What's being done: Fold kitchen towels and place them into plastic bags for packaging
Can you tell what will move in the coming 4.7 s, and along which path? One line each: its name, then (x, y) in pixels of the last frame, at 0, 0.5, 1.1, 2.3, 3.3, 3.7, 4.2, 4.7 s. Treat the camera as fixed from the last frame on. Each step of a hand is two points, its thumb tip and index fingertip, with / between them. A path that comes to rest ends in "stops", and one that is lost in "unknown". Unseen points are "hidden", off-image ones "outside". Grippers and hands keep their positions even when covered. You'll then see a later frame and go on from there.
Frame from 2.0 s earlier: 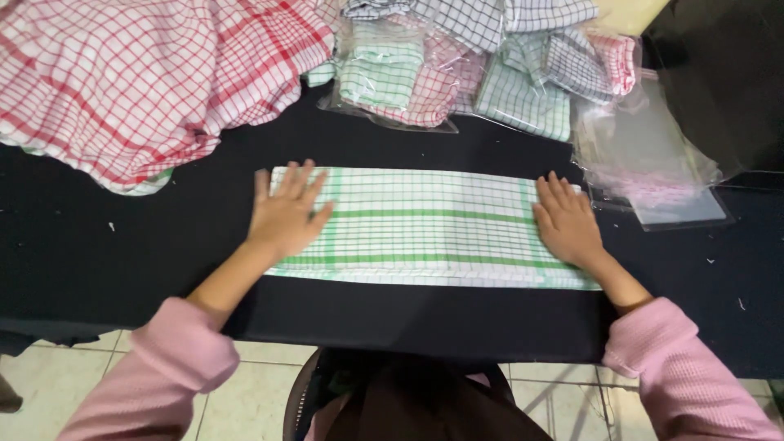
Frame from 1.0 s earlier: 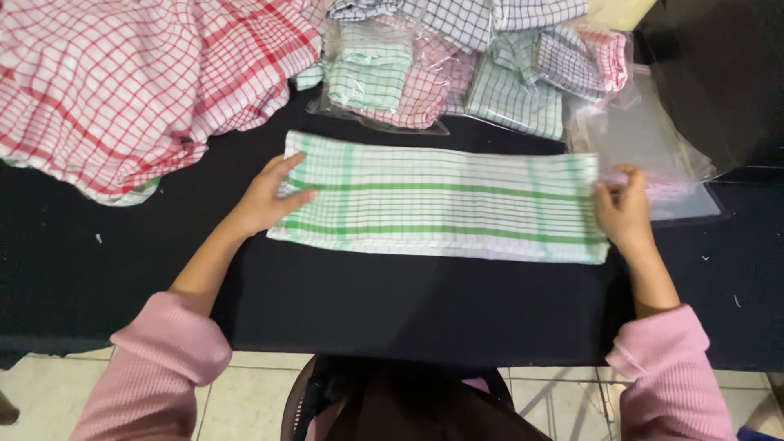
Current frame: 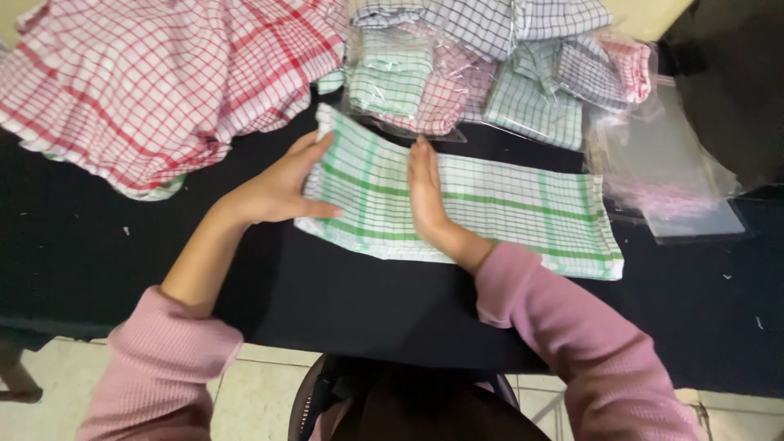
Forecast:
green and white checked towel: (456, 211) (495, 215) (503, 216) (499, 216) (507, 219) (489, 225) (518, 219) (513, 221)
left hand: (337, 224)/(329, 139) (477, 235)/(490, 150) (452, 230)/(449, 182) (447, 253)/(454, 196) (430, 219)/(420, 179) (418, 234)/(406, 176) (497, 196)/(503, 153) (492, 225)/(481, 183)
right hand: (427, 146)/(421, 137) (494, 139)/(438, 152) (490, 180)/(488, 169) (497, 195)/(508, 157) (488, 165)/(485, 147) (464, 168)/(453, 157) (520, 166)/(480, 158) (545, 161)/(476, 165)

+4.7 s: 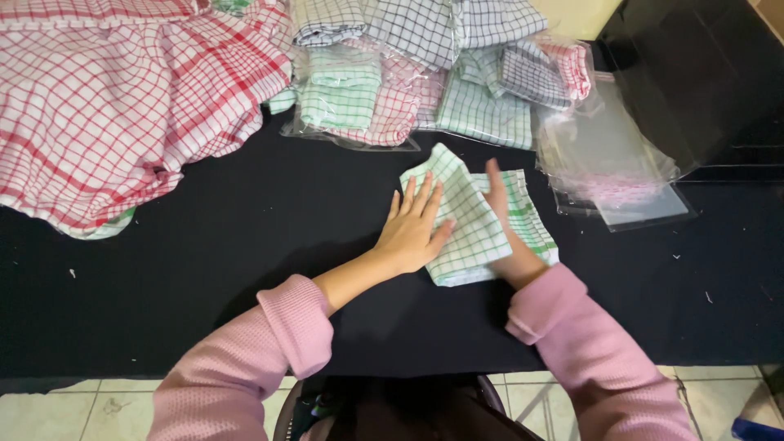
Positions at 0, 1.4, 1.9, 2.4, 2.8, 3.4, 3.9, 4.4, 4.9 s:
green and white checked towel: (473, 220) (474, 228) (476, 233) (445, 236) (464, 231) (467, 235) (469, 235) (466, 238) (460, 230)
left hand: (453, 226)/(440, 187) (445, 237)/(411, 199) (440, 250)/(429, 199) (438, 231)/(418, 172) (460, 228)/(455, 186) (474, 234)/(459, 195) (478, 262)/(463, 214) (479, 271)/(447, 213) (449, 217)/(425, 164)
right hand: (496, 161)/(433, 169) (480, 182)/(483, 149) (477, 170)/(472, 150) (455, 174)/(419, 173) (478, 174)/(446, 177) (502, 221)/(466, 242) (506, 222)/(508, 191) (470, 197)/(468, 169) (466, 202)/(494, 164)

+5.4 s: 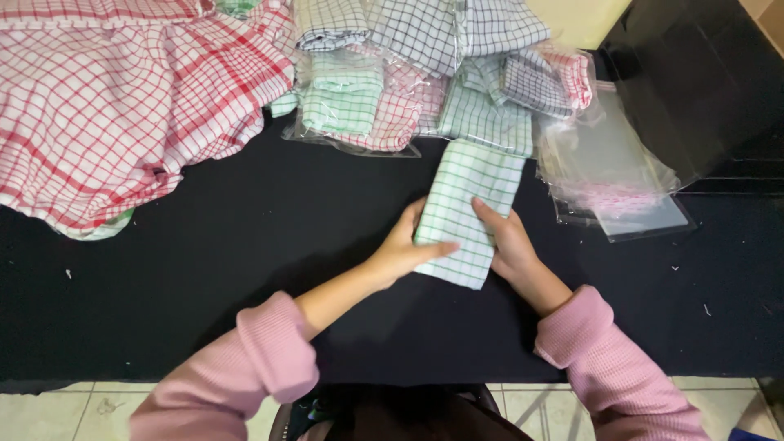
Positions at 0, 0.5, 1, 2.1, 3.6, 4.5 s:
green and white checked towel: (469, 213) (499, 206) (507, 203) (507, 203) (507, 203) (503, 209)
clear plastic bag: hidden hidden (608, 150) (410, 189) (402, 186) (386, 174)
left hand: (456, 247)/(433, 196) (452, 271)/(446, 236) (447, 257)/(454, 236) (412, 194)/(417, 183) (434, 211)/(429, 180) (397, 183)/(404, 174)
right hand: (470, 193)/(469, 195) (539, 163)/(547, 154) (591, 176)/(590, 176) (419, 262)/(422, 220) (440, 240)/(438, 200) (502, 178)/(544, 166)

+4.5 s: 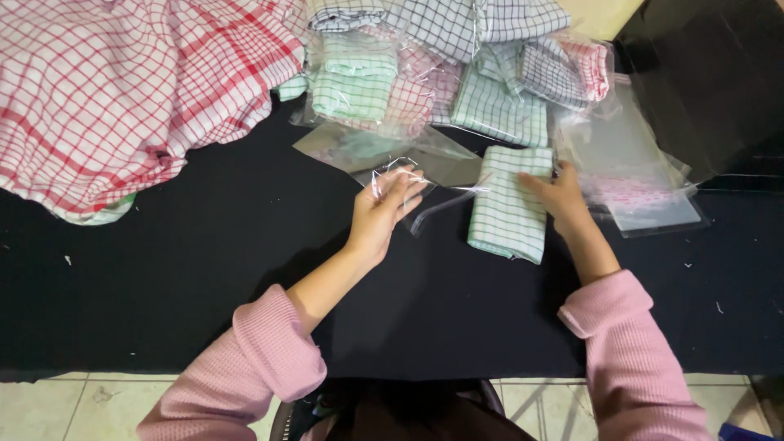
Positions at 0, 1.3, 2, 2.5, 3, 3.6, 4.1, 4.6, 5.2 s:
green and white checked towel: (511, 203) (485, 236) (494, 232) (492, 235) (485, 240) (474, 261) (476, 260) (472, 260) (456, 247)
clear plastic bag: (394, 165) (382, 163) (407, 178) (390, 193) (411, 181) (433, 179) (438, 180) (446, 183) (438, 183)
left hand: (406, 175)/(412, 166) (407, 174)/(418, 169) (410, 173)/(425, 182) (419, 178)/(432, 194) (439, 203)/(432, 155) (443, 221)/(438, 161) (440, 225)/(444, 166) (444, 229)/(441, 180) (439, 201)/(439, 194)
right hand: (510, 171)/(552, 160) (499, 179)/(486, 186) (517, 179)/(505, 185) (509, 182)/(498, 189) (490, 188)/(483, 195) (470, 196)/(467, 220) (472, 198)/(472, 223) (473, 226)/(462, 228) (467, 242)/(462, 209)

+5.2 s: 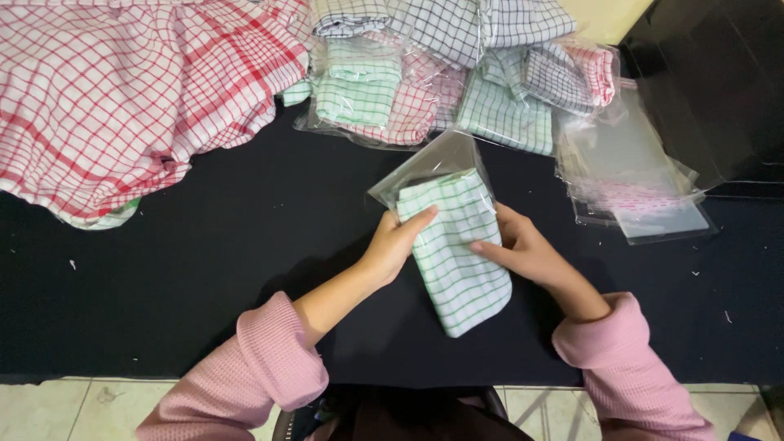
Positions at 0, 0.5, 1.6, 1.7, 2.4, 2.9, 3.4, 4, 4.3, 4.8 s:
green and white checked towel: (456, 250) (431, 197) (429, 209) (429, 211) (420, 206) (410, 202) (422, 165) (455, 176) (509, 50) outside
clear plastic bag: (439, 186) (399, 161) (416, 212) (417, 213) (419, 210) (410, 204) (422, 169) (455, 181) (512, 53) outside
left hand: (439, 204)/(439, 197) (392, 171)/(397, 156) (466, 227)/(482, 268) (470, 276)/(492, 319) (390, 178)/(376, 147) (387, 188)/(380, 168) (378, 158)/(376, 142) (397, 170)/(398, 162) (364, 156)/(376, 160) (372, 162)/(384, 161)
right hand: (467, 246)/(462, 212) (507, 224)/(483, 189) (481, 211)/(468, 203) (479, 215)/(467, 210) (464, 209)/(461, 204) (464, 211)/(466, 194) (550, 183)/(486, 188) (505, 177)/(510, 168) (564, 32)/(584, 31) (490, 30)/(501, 26)

